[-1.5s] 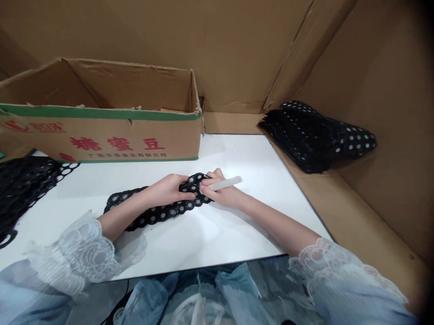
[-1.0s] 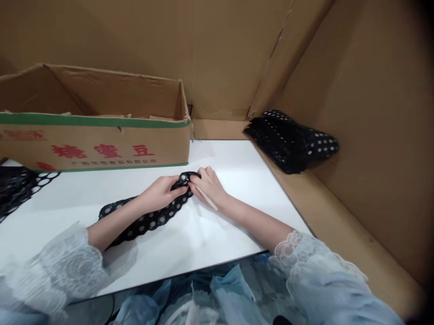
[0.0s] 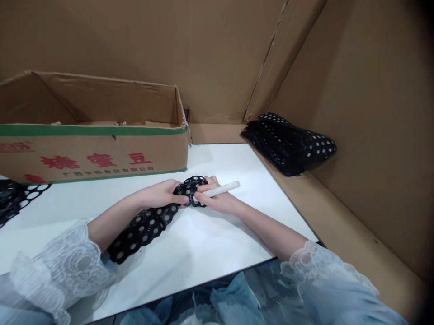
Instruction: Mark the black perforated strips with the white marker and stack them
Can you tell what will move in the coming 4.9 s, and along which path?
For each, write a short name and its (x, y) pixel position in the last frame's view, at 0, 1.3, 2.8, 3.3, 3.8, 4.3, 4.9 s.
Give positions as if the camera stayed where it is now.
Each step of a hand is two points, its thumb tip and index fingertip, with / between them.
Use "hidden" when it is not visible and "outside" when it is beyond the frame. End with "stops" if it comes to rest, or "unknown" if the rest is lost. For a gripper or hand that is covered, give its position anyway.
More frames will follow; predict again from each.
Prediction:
black perforated strip: (156, 219) (180, 220) (173, 222) (176, 226) (168, 217) (166, 216) (169, 221)
white marker: (219, 190) (224, 180) (225, 185) (224, 192) (219, 182) (218, 181) (207, 191)
left hand: (192, 201)/(184, 204) (193, 191)/(192, 196) (195, 198)/(192, 200) (195, 197)/(193, 198) (184, 193)/(188, 191) (187, 204)/(188, 204) (190, 195)/(194, 189)
right hand: (197, 194)/(207, 203) (205, 187)/(210, 197) (204, 187)/(214, 196) (201, 188)/(205, 196) (196, 184)/(203, 194) (197, 190)/(207, 195) (190, 186)/(193, 190)

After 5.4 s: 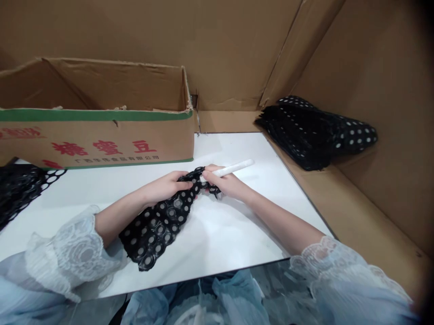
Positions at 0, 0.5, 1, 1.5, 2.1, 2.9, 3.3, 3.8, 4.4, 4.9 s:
black perforated strip: (175, 208) (173, 208) (172, 212) (177, 198) (183, 200) (184, 201) (186, 201) (185, 202) (185, 199) (186, 184)
white marker: (231, 169) (232, 171) (220, 179) (233, 165) (230, 173) (230, 176) (215, 181) (225, 174) (223, 171) (227, 170)
left hand: (196, 183)/(200, 185) (197, 191)/(192, 195) (198, 187)/(189, 191) (191, 189)/(181, 181) (194, 179)/(196, 182) (195, 180)/(195, 185) (194, 181)/(189, 188) (193, 187)/(194, 186) (192, 185)/(189, 184) (189, 200)/(192, 197)
right hand: (204, 173)/(212, 184) (207, 179)/(217, 187) (201, 177)/(207, 185) (211, 175)/(221, 185) (203, 174)/(206, 184) (205, 170)/(209, 183) (198, 176)/(201, 184) (202, 179)/(211, 191) (200, 176)/(207, 190) (208, 176)/(215, 180)

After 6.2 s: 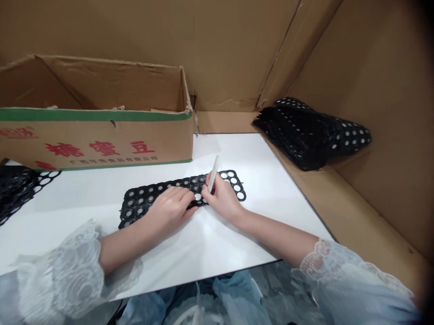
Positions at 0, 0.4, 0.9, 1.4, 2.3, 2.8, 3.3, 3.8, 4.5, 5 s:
black perforated strip: (184, 187) (183, 189) (183, 190) (184, 190) (185, 187) (186, 190) (186, 195) (186, 194) (184, 195) (184, 198)
white marker: (213, 175) (212, 174) (206, 176) (207, 164) (203, 171) (204, 170) (209, 174) (215, 185) (215, 179) (218, 183)
left hand: (193, 205)/(189, 206) (185, 206)/(184, 210) (187, 205)/(184, 210) (187, 208)/(185, 202) (180, 199)/(181, 204) (180, 202)/(181, 200) (184, 189)/(186, 181) (182, 189)/(184, 183) (177, 181)/(177, 186) (183, 191)/(183, 190)
right hand: (206, 186)/(208, 184) (200, 186)/(204, 184) (198, 188)/(199, 185) (200, 178)/(201, 176) (197, 183)/(197, 179) (196, 182)/(197, 180) (197, 176)/(204, 178) (197, 182)/(203, 187) (195, 177)/(199, 188) (197, 185)/(206, 196)

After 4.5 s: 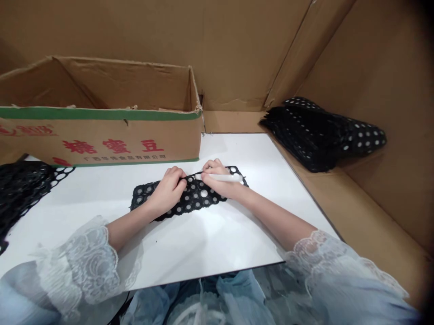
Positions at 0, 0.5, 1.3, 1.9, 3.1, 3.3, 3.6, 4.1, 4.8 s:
white marker: (222, 178) (225, 182) (220, 182) (223, 180) (222, 181) (221, 187) (214, 192) (217, 189) (214, 195)
left hand: (185, 179)/(185, 184) (190, 189)/(190, 188) (187, 186)/(187, 185) (188, 183)/(190, 186) (185, 191)/(188, 186) (185, 191)/(185, 191) (185, 188)/(181, 190) (182, 187)/(183, 185) (188, 194)/(178, 193)
right hand: (202, 176)/(206, 186) (205, 183)/(213, 194) (204, 179)/(210, 190) (204, 181)/(211, 192) (202, 180)/(210, 193) (198, 186)/(207, 196) (196, 182)/(199, 188) (196, 190)/(202, 200) (193, 189)/(197, 198)

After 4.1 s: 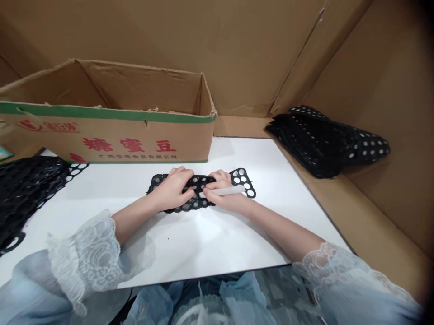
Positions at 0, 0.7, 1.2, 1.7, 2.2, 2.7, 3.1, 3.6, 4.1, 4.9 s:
black perforated strip: (199, 191) (197, 192) (198, 182) (196, 180) (196, 181) (196, 182) (196, 182) (197, 182) (191, 182) (191, 183)
white marker: (225, 190) (222, 197) (222, 190) (217, 172) (214, 172) (218, 173) (217, 173) (214, 175) (206, 171) (207, 174)
left hand: (192, 187)/(192, 186) (198, 194)/(187, 193) (196, 196)/(194, 174) (191, 193)/(185, 198) (193, 191)/(185, 199) (192, 193)/(185, 199) (190, 192)/(184, 200) (191, 189)/(185, 198) (179, 196)/(178, 198) (183, 196)/(178, 196)
right hand: (205, 190)/(211, 201) (202, 190)/(205, 199) (206, 184)/(209, 182) (207, 178)/(211, 175) (206, 180)/(211, 179) (208, 178)/(213, 177) (208, 180)/(212, 178) (206, 184)/(208, 182) (198, 178)/(202, 176) (196, 177)/(201, 177)

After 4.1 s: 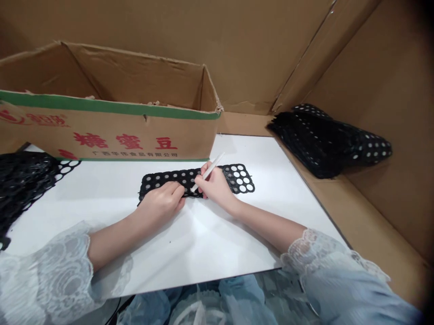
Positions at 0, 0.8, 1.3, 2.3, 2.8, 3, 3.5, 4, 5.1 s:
black perforated strip: (193, 181) (193, 183) (194, 183) (194, 182) (192, 186) (193, 188) (192, 192) (192, 194) (195, 192)
white marker: (209, 171) (210, 173) (207, 171) (203, 172) (209, 188) (211, 181) (212, 182) (210, 184) (220, 184)
left hand: (180, 197)/(179, 198) (185, 197)/(180, 196) (178, 190)/(176, 194) (178, 187)/(179, 188) (179, 184)/(183, 169) (178, 184)/(184, 174) (176, 182)/(180, 182) (177, 183)/(180, 183) (178, 176)/(179, 179)
right hand: (201, 178)/(205, 176) (199, 177)/(204, 176) (198, 176)/(203, 176) (196, 178)/(200, 177) (195, 182)/(198, 181) (199, 173)/(206, 176) (198, 176)/(202, 185) (196, 180)/(200, 188) (204, 180)/(209, 192)

